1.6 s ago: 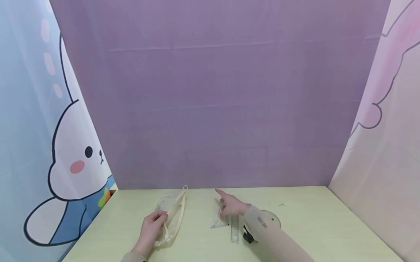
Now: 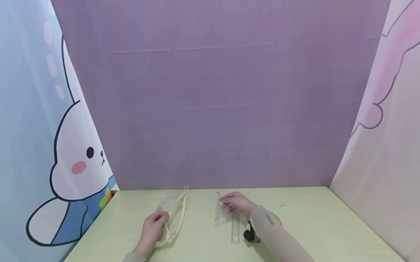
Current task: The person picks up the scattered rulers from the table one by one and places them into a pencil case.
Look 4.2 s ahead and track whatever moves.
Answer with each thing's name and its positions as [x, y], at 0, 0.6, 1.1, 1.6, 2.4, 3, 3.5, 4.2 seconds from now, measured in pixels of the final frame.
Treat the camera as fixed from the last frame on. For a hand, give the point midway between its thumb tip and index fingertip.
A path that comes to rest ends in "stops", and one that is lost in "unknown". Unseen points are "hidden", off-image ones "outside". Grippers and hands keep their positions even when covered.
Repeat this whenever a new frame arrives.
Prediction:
clear triangle ruler: [221, 209] [219, 210] [214, 209] [205, 209] [195, 215] [188, 215] [180, 213] [176, 214]
right hand: [219, 200] [216, 201] [211, 202] [202, 203] [192, 210] [186, 207] [184, 209] [181, 206]

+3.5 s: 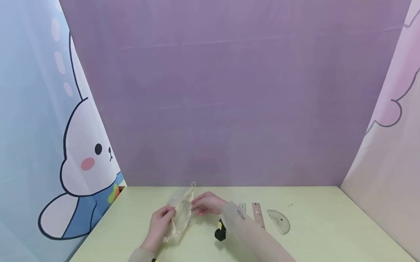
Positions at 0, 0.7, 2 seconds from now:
right hand: [190, 206] [188, 204] [225, 196]

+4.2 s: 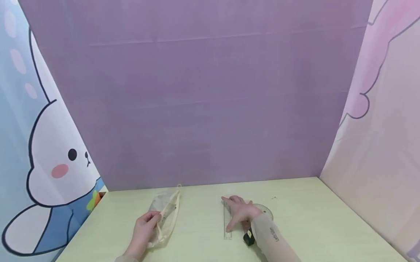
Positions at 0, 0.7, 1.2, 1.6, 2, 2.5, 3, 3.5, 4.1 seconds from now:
clear straight ruler: [227, 220] [227, 220] [225, 222] [224, 224] [225, 224] [230, 216] [226, 209] [224, 208] [222, 209]
right hand: [223, 213] [225, 212] [222, 213] [220, 212] [220, 213] [223, 205] [222, 199] stops

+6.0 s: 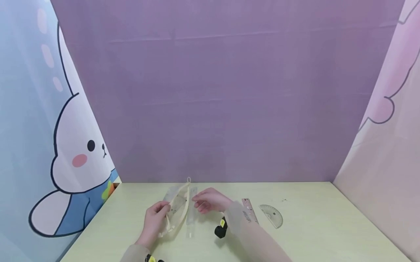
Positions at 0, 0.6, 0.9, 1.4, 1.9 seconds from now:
clear straight ruler: [192, 212] [180, 210] [177, 209] [175, 209] hidden
right hand: [192, 202] [180, 203] [177, 206] [174, 210] [174, 208]

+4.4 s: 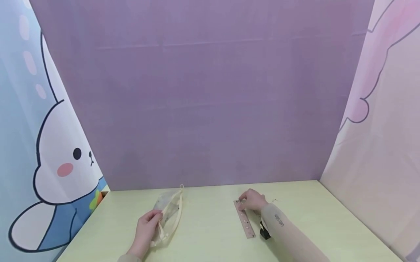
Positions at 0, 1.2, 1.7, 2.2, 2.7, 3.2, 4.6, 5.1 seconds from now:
pink patterned ruler: [244, 219] [242, 217] [242, 215] [240, 208] [237, 207] [231, 210] [195, 210] [184, 210]
right hand: [238, 205] [235, 204] [237, 204] [234, 196] [232, 195] [225, 199] [190, 202] [182, 202]

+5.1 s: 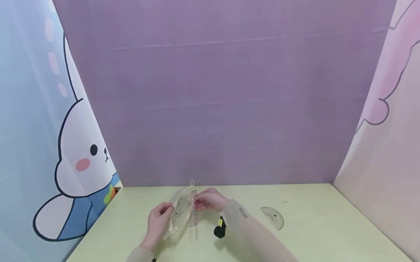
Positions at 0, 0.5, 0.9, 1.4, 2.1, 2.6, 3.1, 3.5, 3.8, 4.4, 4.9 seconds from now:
pink patterned ruler: [194, 208] [187, 209] [185, 210] [180, 210] hidden hidden hidden hidden hidden hidden hidden
right hand: [192, 200] [188, 201] [187, 202] [188, 204] [221, 191] [255, 191] [272, 207] [271, 215] [271, 216] [268, 216] [269, 213]

